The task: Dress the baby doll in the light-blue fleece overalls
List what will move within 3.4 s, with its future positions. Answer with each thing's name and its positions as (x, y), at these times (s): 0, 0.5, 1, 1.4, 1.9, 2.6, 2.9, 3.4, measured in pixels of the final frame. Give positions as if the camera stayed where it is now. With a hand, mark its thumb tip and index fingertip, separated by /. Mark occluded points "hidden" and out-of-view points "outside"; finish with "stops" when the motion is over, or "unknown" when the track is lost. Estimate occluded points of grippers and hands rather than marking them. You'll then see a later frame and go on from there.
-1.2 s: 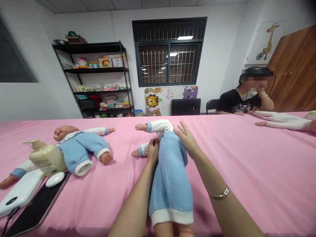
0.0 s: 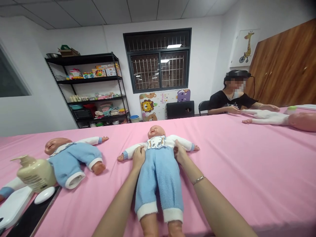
left hand: (143, 149)/(144, 148) (140, 150)/(141, 153) (141, 147)/(145, 149) (142, 153)/(139, 152) (141, 157)/(143, 155) (142, 158)/(144, 155) (142, 158)/(145, 155) (141, 153)/(144, 154)
right hand: (175, 140)/(172, 143) (171, 144)/(171, 149) (170, 146)/(173, 153) (170, 146)/(174, 151) (171, 147)/(173, 149) (135, 201)/(139, 195) (145, 209)/(145, 211) (162, 152)/(165, 151)

